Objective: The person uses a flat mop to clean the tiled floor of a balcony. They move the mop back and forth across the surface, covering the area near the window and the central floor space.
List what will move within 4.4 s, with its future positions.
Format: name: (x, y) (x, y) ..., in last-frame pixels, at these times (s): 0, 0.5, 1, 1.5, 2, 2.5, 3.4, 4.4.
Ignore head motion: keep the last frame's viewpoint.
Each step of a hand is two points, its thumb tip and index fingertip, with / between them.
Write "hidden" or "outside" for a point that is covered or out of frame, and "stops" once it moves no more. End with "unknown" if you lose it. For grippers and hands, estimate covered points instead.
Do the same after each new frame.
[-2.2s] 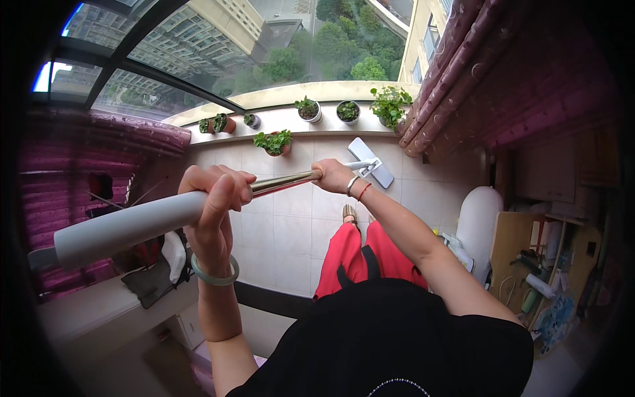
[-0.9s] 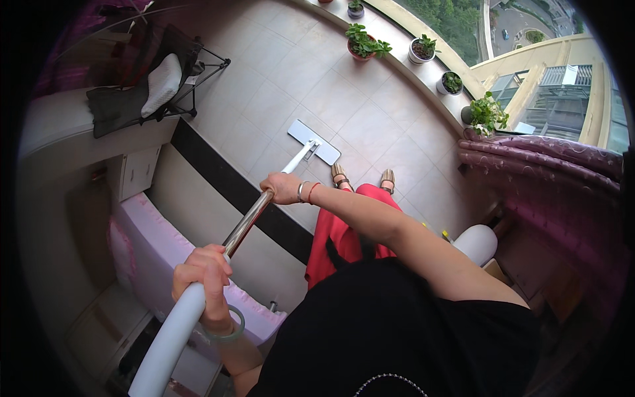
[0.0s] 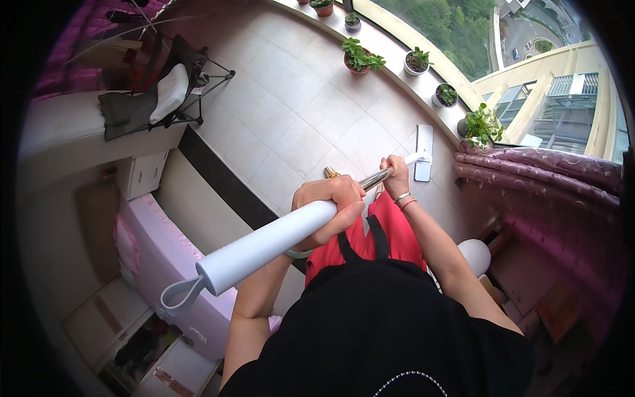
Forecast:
white flat mop with metal pole: (376, 179) (263, 139) (261, 77) (240, 28) (236, 67) (244, 192) (207, 76) (268, 251)
left hand: (358, 207)/(345, 217) (212, 177)/(202, 187) (234, 87)/(225, 95) (212, 24)/(208, 28) (200, 75)/(197, 80) (207, 249)/(208, 257) (180, 87)/(180, 91) (247, 319)/(252, 324)
right hand: (381, 161)/(387, 169) (284, 134)/(287, 134) (274, 76)/(280, 76) (255, 37)/(257, 37) (255, 73)/(256, 73) (268, 185)/(269, 185) (223, 72)/(225, 73) (288, 235)/(289, 233)

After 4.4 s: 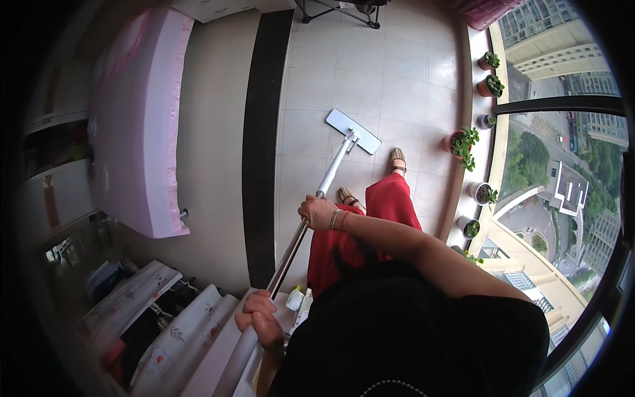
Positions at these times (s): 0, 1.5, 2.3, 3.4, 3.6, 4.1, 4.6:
white flat mop with metal pole: (299, 235) (298, 224) (305, 87) (251, 158) (247, 212) (263, 166) (310, 70)
left hand: (257, 311)/(257, 316) (269, 296)/(266, 303) (286, 106)/(274, 116) (208, 212)/(212, 221) (196, 277)/(202, 285) (203, 223)/(207, 232) (273, 84)/(268, 93)
right hand: (307, 220)/(308, 219) (302, 203)/(305, 201) (311, 80)/(316, 83) (266, 151)/(268, 149) (264, 204)/(265, 200) (281, 161)/(284, 159) (323, 72)/(324, 73)

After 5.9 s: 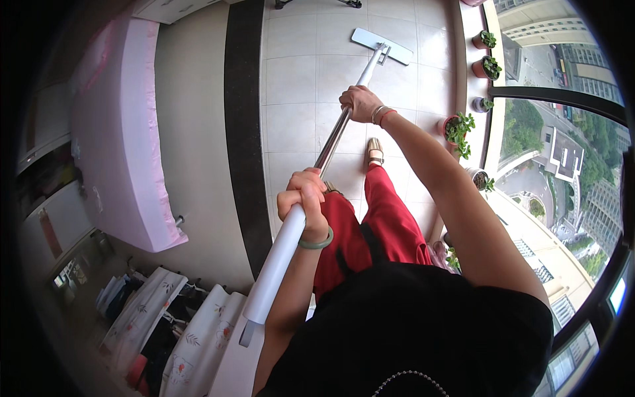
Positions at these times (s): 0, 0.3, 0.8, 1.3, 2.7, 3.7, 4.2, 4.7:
white flat mop with metal pole: (339, 127) (368, 113) (285, 233) (264, 241) (453, 97) (320, 275) (409, 273) (331, 270)
left hand: (308, 185)/(305, 194) (349, 162)/(344, 170) (234, 310)/(230, 314) (209, 324)/(211, 325) (479, 131)/(473, 137) (310, 360)/(299, 364) (402, 332)/(395, 338) (308, 338)/(298, 345)
right hand: (347, 106)/(348, 109) (370, 97)/(371, 98) (294, 205)/(295, 206) (273, 218)/(278, 215) (429, 78)/(432, 84) (311, 225)/(319, 225) (403, 231)/(410, 233) (332, 231)/(334, 232)

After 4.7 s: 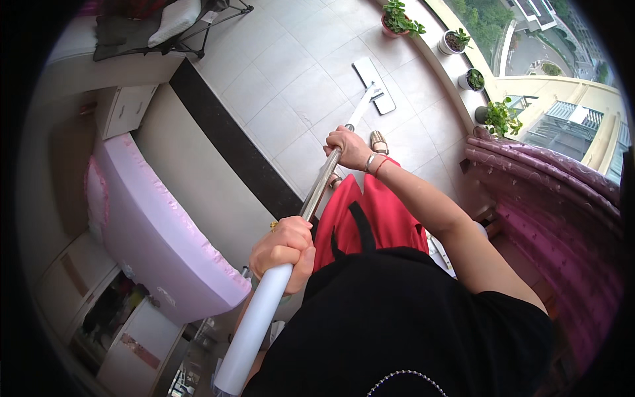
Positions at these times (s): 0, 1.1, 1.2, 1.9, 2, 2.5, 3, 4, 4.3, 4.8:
white flat mop with metal pole: (327, 170) (394, 154) (405, 148) (286, 218) (267, 231) (317, 221) (429, 197) (275, 231) (339, 241) (436, 244)
left hand: (313, 245)/(300, 259) (400, 217)/(387, 223) (410, 204)/(399, 213) (260, 297)/(250, 306) (245, 311)/(236, 319) (314, 324)/(294, 326) (427, 244)/(421, 252) (257, 333)/(239, 331) (321, 342)/(303, 338) (426, 287)/(422, 290)
right hand: (329, 152)/(333, 152) (389, 139)/(393, 141) (397, 134)/(402, 137) (294, 193)/(298, 193) (271, 206)/(279, 204) (317, 192)/(324, 192) (426, 174)/(430, 177) (273, 196)/(278, 198) (331, 207)/(335, 209) (434, 217)/(434, 220)

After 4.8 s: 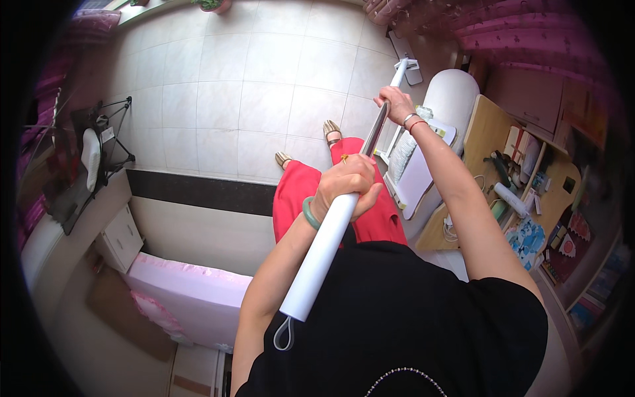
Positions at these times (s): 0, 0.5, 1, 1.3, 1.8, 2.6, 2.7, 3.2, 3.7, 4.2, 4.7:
white flat mop with metal pole: (379, 123) (251, 194) (176, 242) (218, 233) (328, 165) (224, 260) (208, 268) (228, 286) (312, 282) (296, 287) (213, 289)
left hand: (374, 185)/(362, 194) (213, 277)/(202, 287) (168, 335)/(160, 336) (208, 338)/(194, 334) (302, 238)/(296, 246) (205, 328)/(197, 334) (194, 337)/(185, 342) (217, 359)/(212, 355) (283, 335)/(281, 338) (280, 344)/(274, 350) (218, 358)/(207, 364)
right hand: (374, 99)/(380, 102) (271, 158)/(276, 160) (187, 212)/(194, 212) (232, 196)/(241, 195) (335, 130)/(340, 132) (241, 213)/(246, 214) (221, 224)/(226, 225) (236, 251)/(241, 248) (317, 255)/(321, 251) (303, 246)/(307, 247) (212, 238)/(221, 240)

